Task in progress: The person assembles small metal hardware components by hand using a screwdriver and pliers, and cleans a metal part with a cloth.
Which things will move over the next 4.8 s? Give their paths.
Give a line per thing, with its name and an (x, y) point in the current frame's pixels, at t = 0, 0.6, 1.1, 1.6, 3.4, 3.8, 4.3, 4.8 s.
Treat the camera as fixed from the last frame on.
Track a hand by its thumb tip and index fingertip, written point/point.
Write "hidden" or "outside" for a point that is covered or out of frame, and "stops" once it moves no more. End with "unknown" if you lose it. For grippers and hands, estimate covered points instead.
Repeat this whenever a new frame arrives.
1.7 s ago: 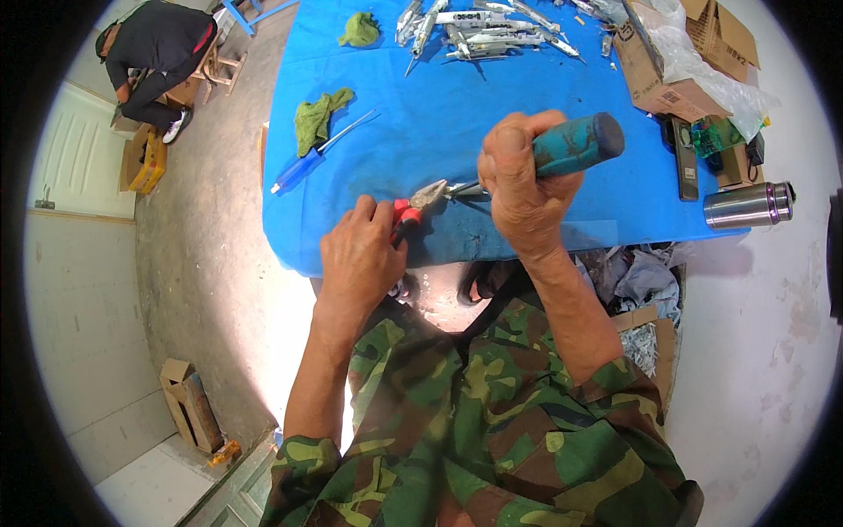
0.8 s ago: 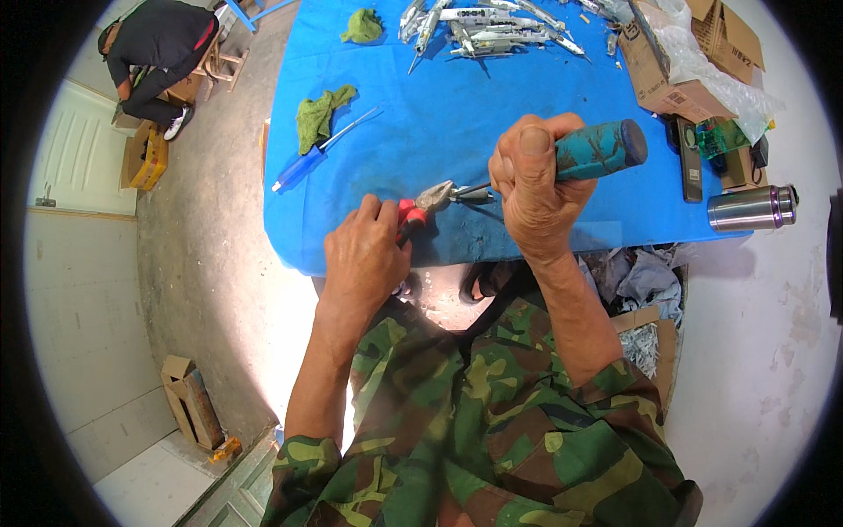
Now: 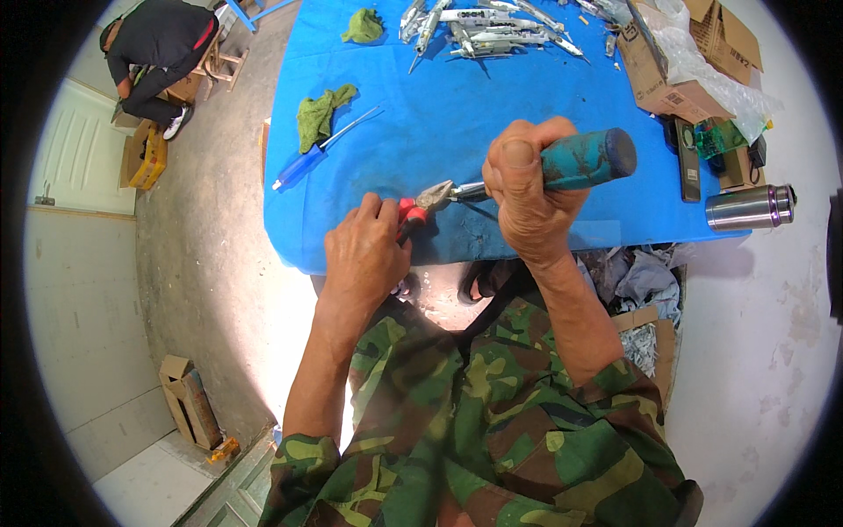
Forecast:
red-handled pliers: (414, 209) (414, 209) (412, 209) (380, 197) (353, 201) (353, 201) (355, 200) (405, 280)
teal-handled screwdriver: (544, 167) (545, 166) (513, 156) (506, 145) (574, 161) stops
small silver motor: (470, 193) (472, 192) (461, 194) (461, 191) (461, 191) (464, 194) (485, 206) (502, 244)
small white plastic linkage: hidden hidden hidden (442, 199) (442, 199) (445, 205) (476, 188) (488, 224)
right hand: (489, 149)/(515, 153) (493, 149)/(517, 152) (451, 144)/(473, 146) (445, 125)/(465, 132) (544, 145)/(551, 117) (474, 205)/(466, 177) (483, 213)/(479, 207) (492, 253)/(491, 232)

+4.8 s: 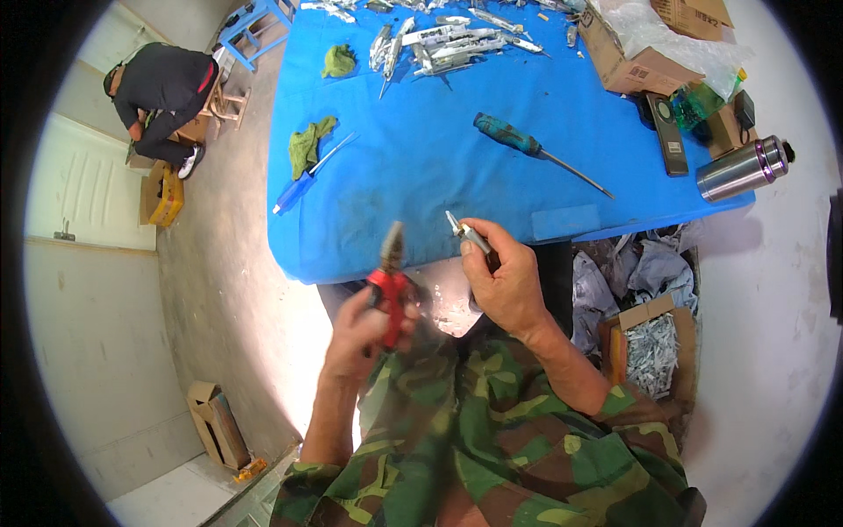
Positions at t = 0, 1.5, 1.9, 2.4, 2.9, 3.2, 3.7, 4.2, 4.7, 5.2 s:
red-handled pliers: (390, 282) (420, 297) (423, 297) (417, 302) (419, 304) (424, 308) (418, 314) (414, 313) (415, 307) (415, 302)
small silver motor: (474, 240) (455, 264) (450, 265) (449, 269) (454, 272) (453, 277) (458, 279) (467, 269) (464, 263) (452, 270)
small white plastic linkage: (453, 221) (440, 240) (438, 242) (433, 247) (437, 252) (439, 256) (438, 265) (442, 268) (439, 252) (435, 252)
left hand: (381, 310)/(397, 283) (422, 322)/(411, 282) (427, 324)/(415, 288) (420, 322)/(409, 293) (422, 324)/(408, 294) (428, 329)/(419, 299) (421, 334)/(414, 306) (409, 332)/(406, 304) (416, 330)/(406, 298) (418, 321)/(406, 292)
right hand: (464, 248)/(464, 230) (450, 272)/(454, 238) (446, 273)/(448, 240) (445, 272)/(443, 244) (450, 276)/(447, 247) (451, 280)/(447, 251) (453, 288)/(446, 262) (458, 280)/(449, 267) (452, 277)/(450, 252) (444, 277)/(446, 249)

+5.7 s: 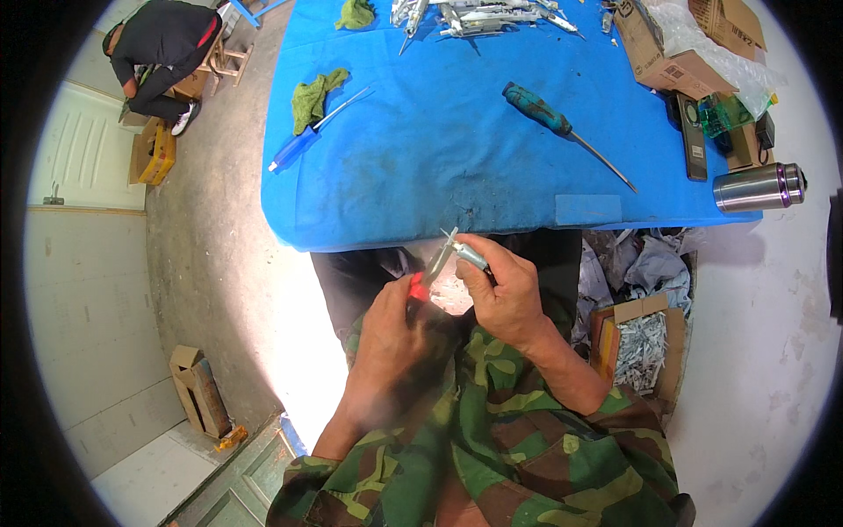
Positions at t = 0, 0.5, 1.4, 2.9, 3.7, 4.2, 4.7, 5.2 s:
red-handled pliers: (420, 286) (415, 286) (416, 292) (384, 176) stops
small silver motor: (472, 256) (478, 252) (479, 250) (644, 312) (553, 304) (531, 309) (547, 294) (538, 273)
small white plastic linkage: (450, 238) (456, 243) hidden (648, 300) (526, 297) (507, 300) (481, 264) (401, 196)
left hand: (423, 306)/(418, 277) (413, 308)/(411, 277) (418, 309)/(416, 284) (386, 188)/(369, 172) (505, 300)/(519, 284) (492, 299)/(494, 291) (466, 264)/(469, 275) (388, 197)/(399, 212)
right hand: (459, 260)/(460, 234) (466, 258)/(461, 241) (491, 246)/(464, 240) (650, 318)/(643, 309) (539, 319)/(534, 291) (517, 322)/(515, 294) (532, 308)/(532, 279) (533, 275)/(523, 261)

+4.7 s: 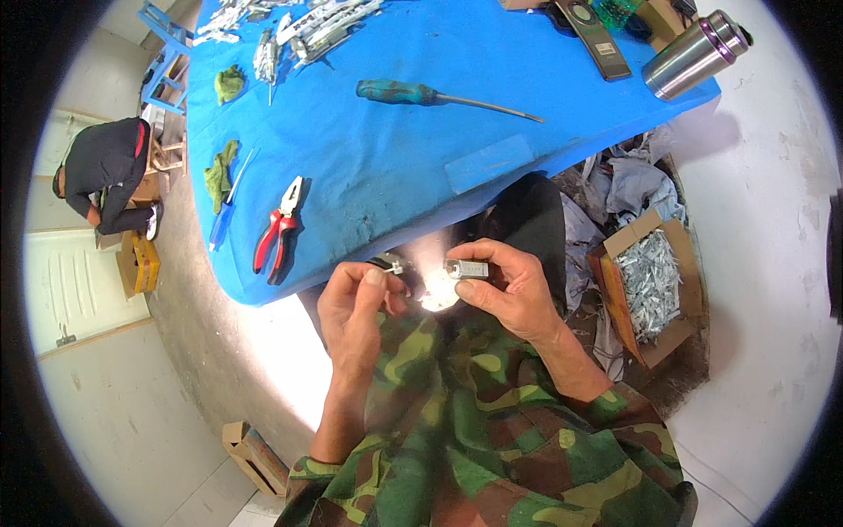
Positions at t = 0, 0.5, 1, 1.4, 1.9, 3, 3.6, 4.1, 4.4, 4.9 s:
small silver motor: (472, 269) (473, 246) (484, 249) (476, 258) (453, 284) (439, 285) (415, 284) (322, 318) (349, 362) (280, 299)
small white plastic linkage: (390, 263) (301, 231) hidden hidden hidden hidden hidden hidden hidden hidden
left hand: (373, 269)/(384, 278) (289, 238)/(305, 245) (461, 259)/(456, 232) (379, 283)/(375, 270) (436, 303)/(427, 276) (432, 291)/(429, 281) (419, 323)/(400, 284) (324, 326)/(325, 318) (348, 361)/(353, 364) (283, 307)/(290, 306)
right hand: (458, 288)/(450, 258) (465, 252)/(456, 240) (471, 254)/(467, 245) (459, 263)/(466, 254) (438, 291)/(459, 277) (433, 294)/(446, 285) (400, 298)/(416, 300) (377, 282)/(384, 275) (382, 223)/(374, 198) (393, 231)/(380, 192)

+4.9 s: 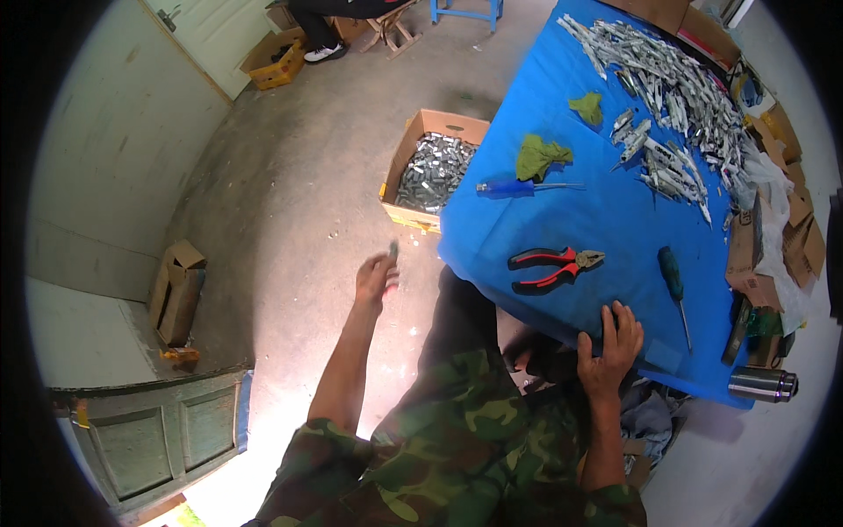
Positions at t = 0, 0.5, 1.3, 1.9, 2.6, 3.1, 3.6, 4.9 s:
red-handled pliers: (566, 265) (566, 265) (566, 265) (542, 243) (531, 230) (529, 228) (530, 229) (539, 228)
teal-handled screwdriver: (680, 299) (680, 299) (680, 299) (678, 299) (696, 311) stops
long white-gray motor assembly: hidden hidden (659, 188) (659, 188) (659, 188) (659, 188) (651, 189) (638, 329)
left hand: (392, 260)/(391, 262) (415, 294)/(417, 296) (504, 256)/(501, 233) (526, 260)/(527, 233) (515, 245)/(514, 219) (512, 245)/(512, 220) (512, 247)/(511, 222) (545, 256)/(548, 228)
right hand: (583, 334)/(606, 308) (581, 334)/(605, 310) (571, 333)/(595, 311) (661, 298)/(680, 285) (689, 307)/(702, 299) (668, 227)/(673, 216) (653, 196)/(654, 187) (638, 334)/(626, 302)

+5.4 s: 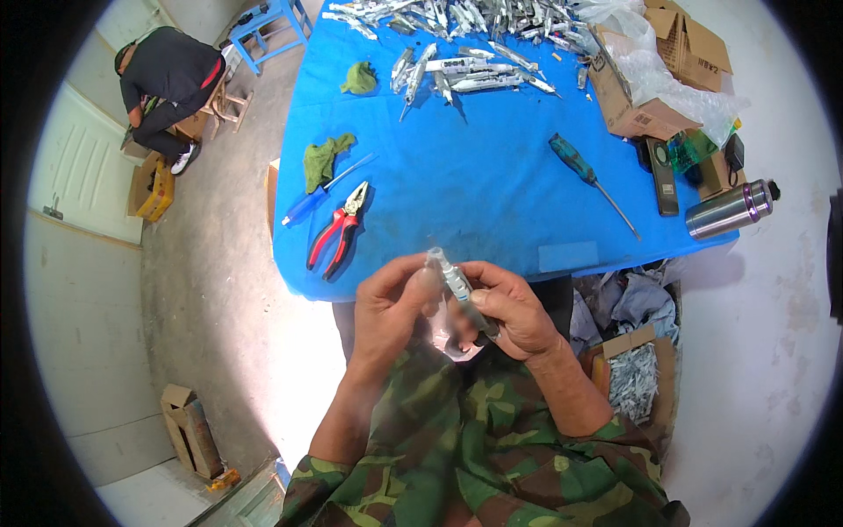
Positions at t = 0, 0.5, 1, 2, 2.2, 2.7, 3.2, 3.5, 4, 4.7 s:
long white-gray motor assembly: (462, 292) (489, 287) (504, 294) (496, 280) (501, 304) (476, 302) (582, 306) (641, 345) (553, 260) (463, 219)
white plastic shaft piece: (432, 261) (380, 271) (400, 276) hidden hidden hidden hidden hidden hidden hidden
left hand: (429, 274)/(436, 261) (359, 258)/(374, 252) (387, 262)/(397, 257) (579, 329)/(580, 299) (508, 287)/(503, 274) (437, 296)/(432, 286) (442, 295)/(438, 287) (423, 293)/(421, 284) (370, 278)/(364, 269) (345, 254)/(324, 229)
right hand: (475, 294)/(444, 272) (494, 287)/(478, 268) (509, 293)/(497, 276) (499, 307)/(489, 293) (490, 308)/(484, 292) (474, 319)/(472, 289) (574, 313)/(575, 299) (642, 344)/(641, 342) (545, 280)/(549, 255) (473, 230)/(471, 211)

